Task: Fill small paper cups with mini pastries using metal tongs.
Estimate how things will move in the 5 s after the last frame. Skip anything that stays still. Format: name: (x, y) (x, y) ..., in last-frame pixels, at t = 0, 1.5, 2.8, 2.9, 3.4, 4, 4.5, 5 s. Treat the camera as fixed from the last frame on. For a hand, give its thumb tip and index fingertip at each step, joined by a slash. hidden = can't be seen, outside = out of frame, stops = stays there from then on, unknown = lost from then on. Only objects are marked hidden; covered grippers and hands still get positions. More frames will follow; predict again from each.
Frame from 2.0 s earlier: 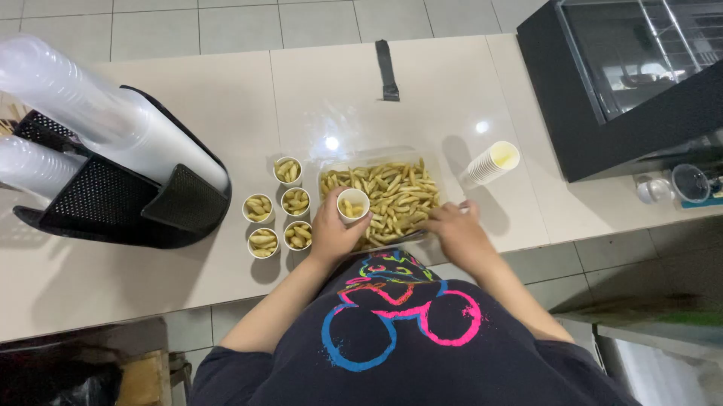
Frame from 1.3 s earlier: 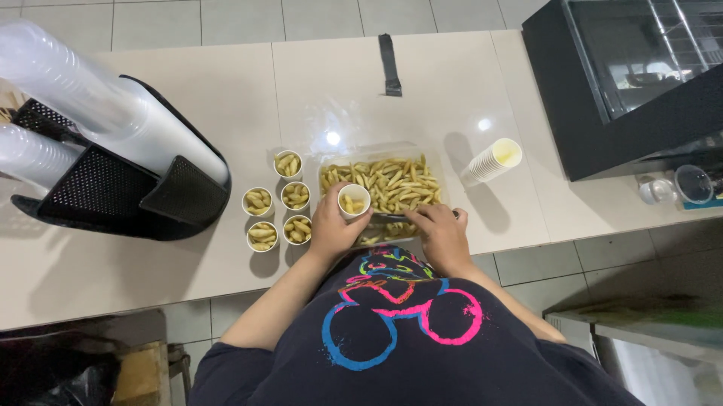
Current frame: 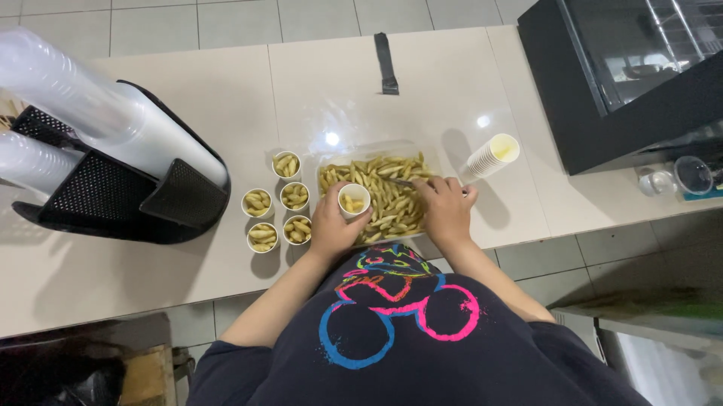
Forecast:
metal tongs: (416, 186) (413, 199) (417, 194) (418, 195) (431, 190) (408, 194) (418, 183) (417, 183)
right hand: (431, 200)/(416, 181) (427, 214)/(416, 195) (427, 204)/(420, 188) (429, 206)/(421, 191) (441, 199)/(434, 186) (421, 204)/(414, 188) (430, 192)/(426, 180) (429, 194)/(424, 180)

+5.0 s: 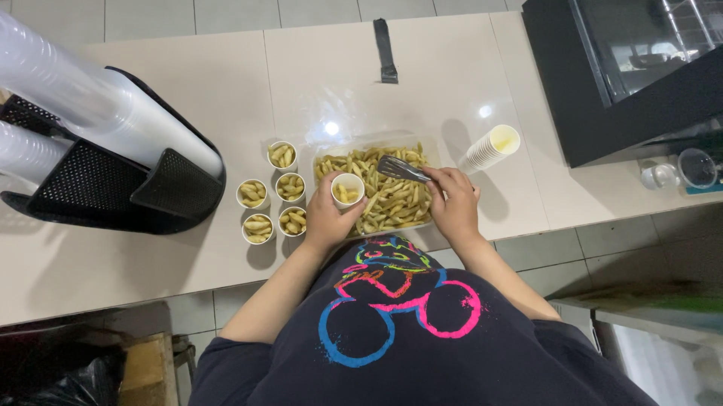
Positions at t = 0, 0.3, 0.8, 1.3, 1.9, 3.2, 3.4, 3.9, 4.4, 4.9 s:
metal tongs: (417, 174) (417, 174) (403, 179) (411, 178) (433, 174) (405, 209) (416, 198) (414, 210) (403, 204) (437, 174)
right hand: (429, 185)/(424, 171) (430, 185)/(425, 170) (419, 188)/(414, 174) (426, 187)/(421, 171) (446, 191)/(439, 172) (425, 217)/(407, 202) (432, 204)/(423, 195) (435, 217)/(416, 206) (419, 213)/(403, 199) (453, 186)/(443, 171)

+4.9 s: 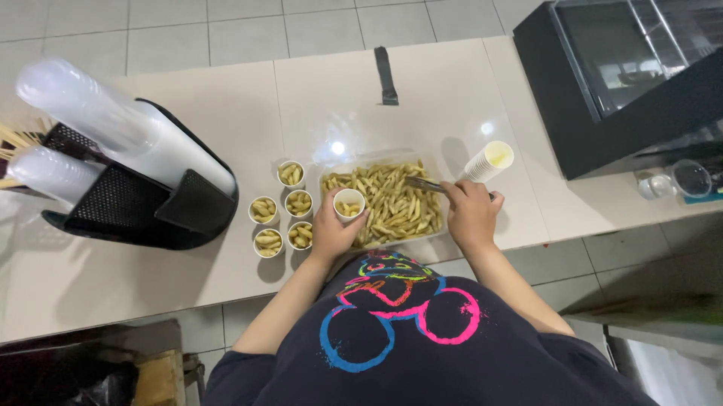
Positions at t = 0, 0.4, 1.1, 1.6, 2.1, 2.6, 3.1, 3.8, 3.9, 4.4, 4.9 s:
metal tongs: (437, 188) (425, 169) (401, 214) (411, 229) (388, 229) (424, 192) (448, 181) (419, 192) (420, 189) (423, 182) (408, 189)
right hand: (453, 199)/(444, 185) (439, 184)/(429, 165) (422, 219)/(402, 208) (423, 234)/(416, 226) (401, 232)/(392, 218) (440, 206)/(431, 190) (459, 192)/(456, 178) (427, 199)/(424, 188) (431, 197)/(427, 187) (436, 191)/(433, 178) (422, 197)/(419, 184)

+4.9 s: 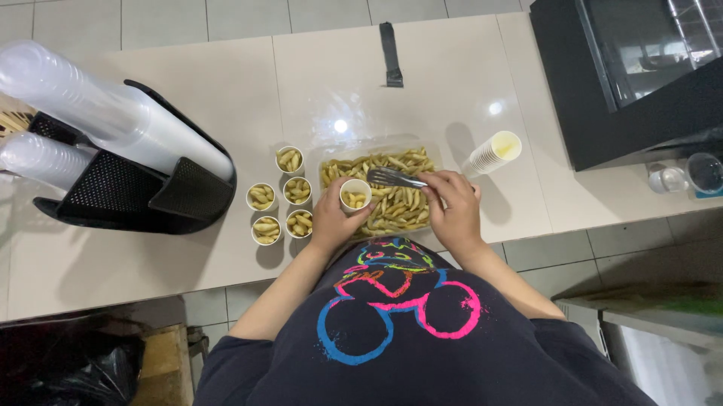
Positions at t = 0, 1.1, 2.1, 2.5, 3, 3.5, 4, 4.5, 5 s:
metal tongs: (409, 182) (411, 189) (435, 176) (411, 196) (412, 189) (383, 210) (411, 189) (394, 211) (380, 197)
right hand: (424, 191)/(421, 177) (424, 206)/(425, 181) (439, 190)/(440, 181) (416, 208)/(412, 194) (419, 203)/(416, 187) (391, 221)/(386, 208) (421, 204)/(417, 192) (406, 220)/(398, 205) (396, 211)/(388, 197)

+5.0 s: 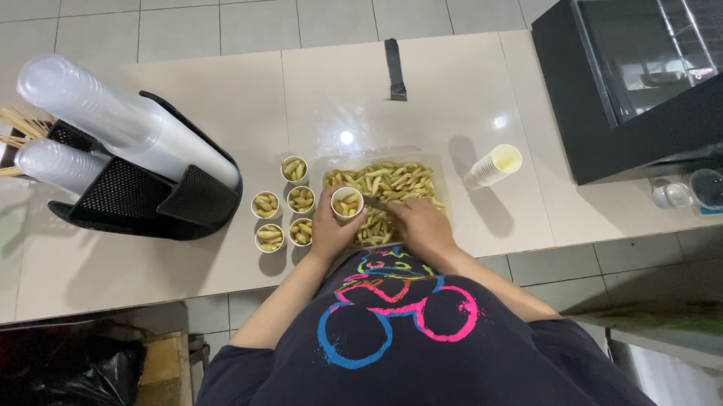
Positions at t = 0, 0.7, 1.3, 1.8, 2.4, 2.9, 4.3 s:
metal tongs: (382, 206) (423, 202) (426, 200) (424, 199) (420, 197) (391, 209) (432, 196)
right hand: (398, 220)/(390, 206) (431, 216)/(431, 202) (430, 212)/(431, 197) (431, 212)/(432, 199) (429, 213)/(427, 196) (403, 226)/(402, 205) (441, 213)/(435, 194)

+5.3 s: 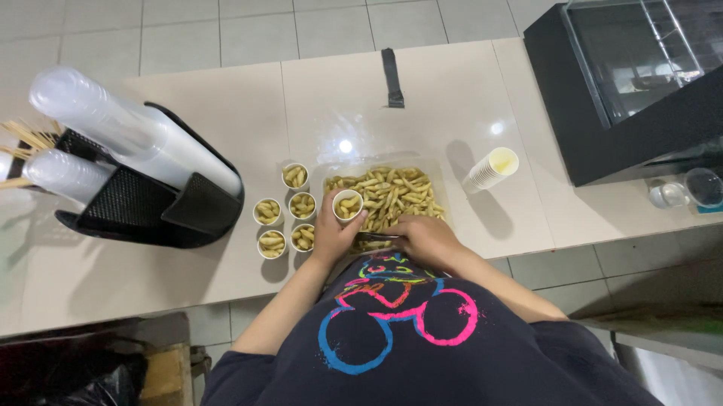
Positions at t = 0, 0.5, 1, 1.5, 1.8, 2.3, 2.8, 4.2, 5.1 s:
metal tongs: (381, 237) (385, 241) (371, 237) (388, 208) (413, 202) (449, 192) (405, 213) (407, 217) (414, 207)
right hand: (394, 244)/(385, 233) (401, 247)/(391, 236) (380, 242)/(367, 233) (407, 222)/(398, 207) (425, 215)/(420, 203) (455, 205)/(455, 193) (415, 225)/(406, 208) (416, 225)/(410, 214) (421, 216)/(418, 205)

